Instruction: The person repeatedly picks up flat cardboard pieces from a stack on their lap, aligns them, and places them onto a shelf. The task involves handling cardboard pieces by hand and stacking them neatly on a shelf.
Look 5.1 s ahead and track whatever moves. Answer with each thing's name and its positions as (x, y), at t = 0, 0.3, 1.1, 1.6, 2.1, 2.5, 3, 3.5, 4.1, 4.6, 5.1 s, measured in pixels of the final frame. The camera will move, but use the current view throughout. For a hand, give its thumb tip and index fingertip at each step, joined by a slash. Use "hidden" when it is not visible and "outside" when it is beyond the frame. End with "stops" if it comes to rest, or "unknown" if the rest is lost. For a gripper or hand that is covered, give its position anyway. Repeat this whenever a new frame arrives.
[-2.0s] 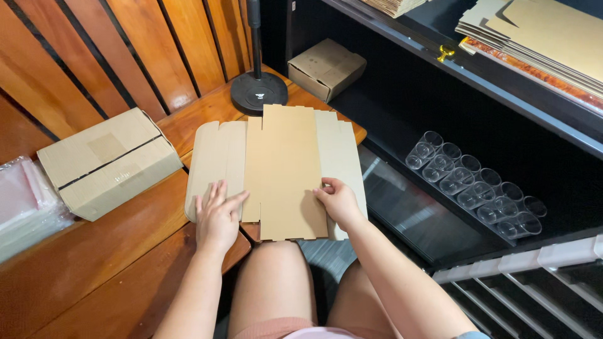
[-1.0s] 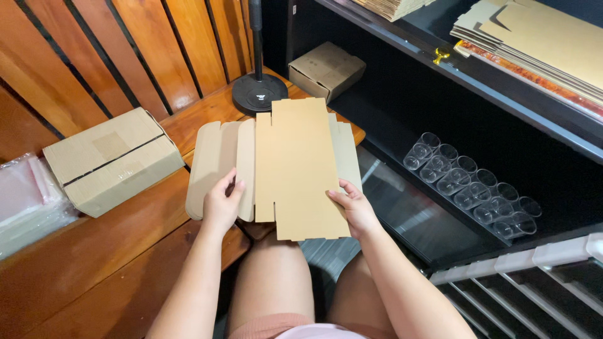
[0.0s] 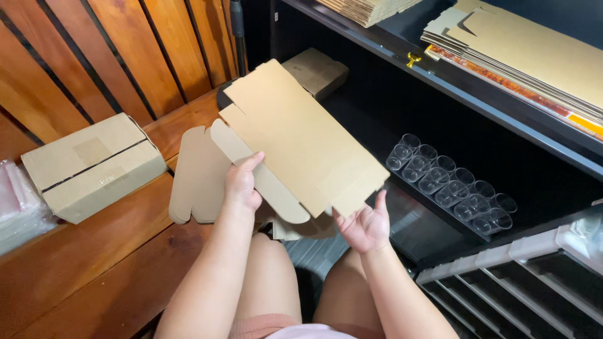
flat brown cardboard box blank: (297, 146) (284, 133) (294, 135) (342, 119) (501, 41) (542, 28) (528, 34) (522, 50) (524, 52) (523, 54) (501, 42)
left hand: (263, 149)/(252, 148) (271, 154)/(265, 157) (242, 154)/(211, 144) (276, 164)/(267, 131) (447, 51)/(439, 8) (481, 25)/outside (485, 22)/outside (476, 37)/(473, 11) (475, 40)/(459, 17) (476, 40)/(459, 23) (404, 85)/(395, 61)
right hand: (383, 188)/(349, 186) (361, 184)/(360, 185) (346, 186)/(362, 160) (434, 178)/(448, 142) outside outside outside outside outside outside (534, 109)/(542, 101)

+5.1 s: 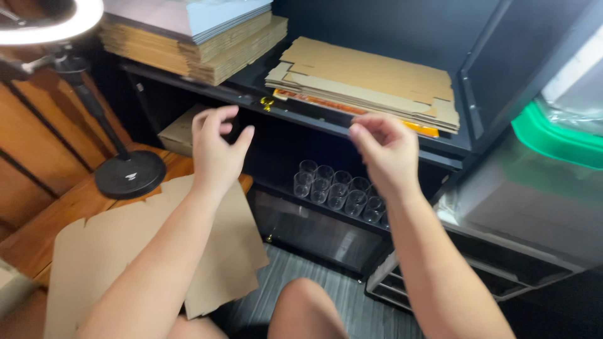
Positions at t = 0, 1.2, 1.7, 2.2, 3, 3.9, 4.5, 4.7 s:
flat brown cardboard box blank: (151, 254) (151, 254) (150, 256) (151, 256) (155, 255) (150, 252) (195, 223) (208, 228)
left hand: (250, 131)/(234, 112) (109, 308)/(74, 304) (111, 306)/(72, 305) (107, 307)/(61, 308) (65, 304)/(51, 319) outside/(30, 280) (187, 251)/(187, 251) (193, 256)/(186, 253)
right hand: (353, 128)/(357, 119) (253, 246)/(266, 253) (254, 246)/(263, 252) (255, 247)/(264, 245) (257, 245)/(264, 243) (258, 245)/(264, 240) stops

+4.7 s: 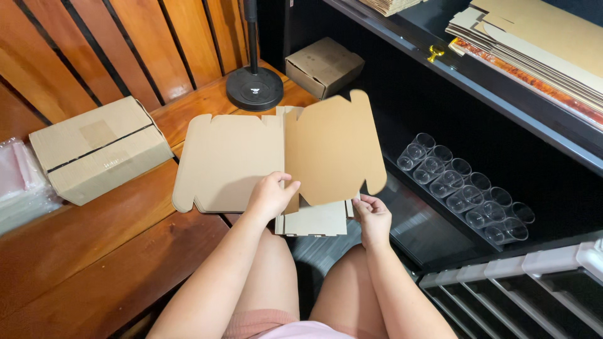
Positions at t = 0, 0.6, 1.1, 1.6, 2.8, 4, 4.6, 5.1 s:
flat brown cardboard box blank: (325, 165) (323, 169) (323, 169) (322, 169) (295, 125) (318, 141) (497, 90) outside
left hand: (299, 185)/(291, 179) (296, 180)/(292, 180) (292, 175)/(284, 174) (297, 167)/(281, 165) (305, 156)/(286, 143) (249, 171)/(236, 151) (346, 125)/(344, 115) (486, 22)/(484, 32)
right hand: (355, 199)/(360, 195) (352, 198)/(359, 198) (352, 200)/(357, 197) (352, 200)/(358, 196) (384, 179)/(361, 177) (388, 186)/(402, 175) (582, 189)/(601, 161) outside

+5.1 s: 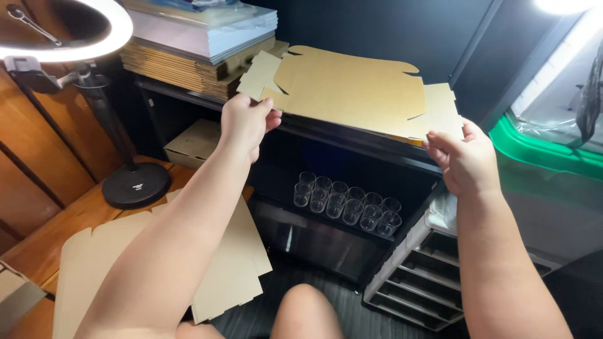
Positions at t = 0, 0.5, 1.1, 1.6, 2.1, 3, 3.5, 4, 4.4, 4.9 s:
flat brown cardboard box blank: (347, 92) (360, 82) (357, 91) (357, 93) (361, 93) (318, 96) stops
left hand: (268, 100)/(270, 106) (285, 79)/(282, 85) (287, 87)/(280, 91) (296, 95)/(286, 101) (283, 88)/(252, 94) (136, 284)/(128, 275) (137, 298)/(118, 291) (134, 301)/(99, 296) (136, 301)/(88, 297) (136, 301)/(88, 299)
right hand: (431, 133)/(440, 119) (423, 111)/(454, 96) (427, 119)/(430, 109) (427, 124)/(429, 119) (428, 112)/(442, 108) (269, 242)/(271, 238) (255, 258)/(264, 263) (255, 257)/(266, 265) (256, 257)/(266, 264) (258, 256)/(268, 255)

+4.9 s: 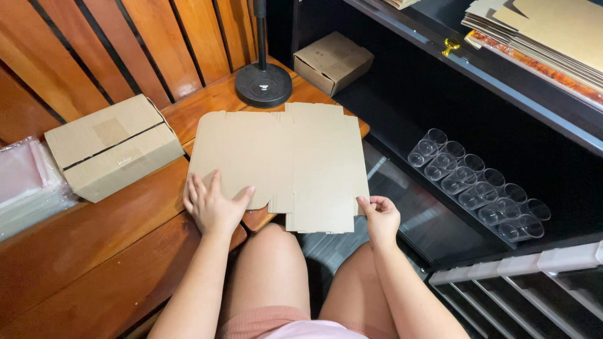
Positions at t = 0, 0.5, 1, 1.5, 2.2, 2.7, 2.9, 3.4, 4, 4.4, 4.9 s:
flat brown cardboard box blank: (283, 165) (287, 165) (290, 162) (296, 163) (292, 159) (314, 160) (313, 162) (318, 160) (297, 161) (287, 159) (288, 163)
left hand: (252, 191)/(218, 173) (249, 189)/(216, 172) (248, 188)/(214, 172) (247, 186)/(214, 172) (249, 189)/(218, 170) (252, 188)/(238, 172) (253, 192)/(247, 178) (253, 192)/(247, 178) (240, 181)/(242, 174) (235, 179)/(232, 161) (257, 196)/(252, 180)
right hand: (359, 197)/(368, 200) (362, 194)/(371, 197) (372, 186)/(378, 189) (380, 188)/(386, 191) (359, 188)/(378, 174) (385, 191)/(405, 176) (385, 195)/(402, 184) (403, 177)/(415, 167) (379, 152)/(350, 144) (323, 169)/(331, 161) (318, 180)/(320, 171)

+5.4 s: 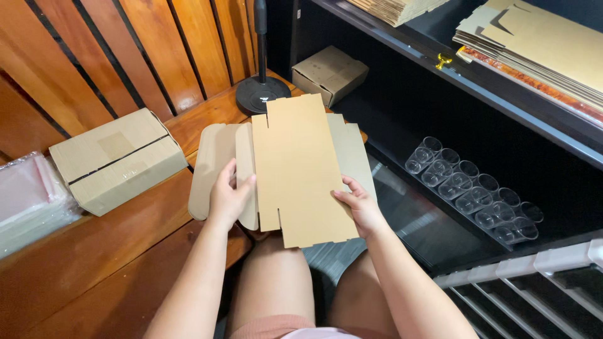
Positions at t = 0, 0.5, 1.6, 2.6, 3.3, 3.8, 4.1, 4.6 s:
flat brown cardboard box blank: (298, 172) (316, 178) (308, 127) (400, 105) outside outside outside outside
left hand: (256, 177)/(234, 161) (274, 154)/(269, 150) (286, 146)/(278, 146) (301, 146)/(287, 111) (528, 16)/outside (539, 21)/outside (525, 27)/(511, 4) (508, 38)/(501, 10)
right hand: (334, 192)/(335, 177) (367, 194)/(361, 175) (352, 177)/(368, 156) (472, 177)/(497, 136) outside outside outside outside

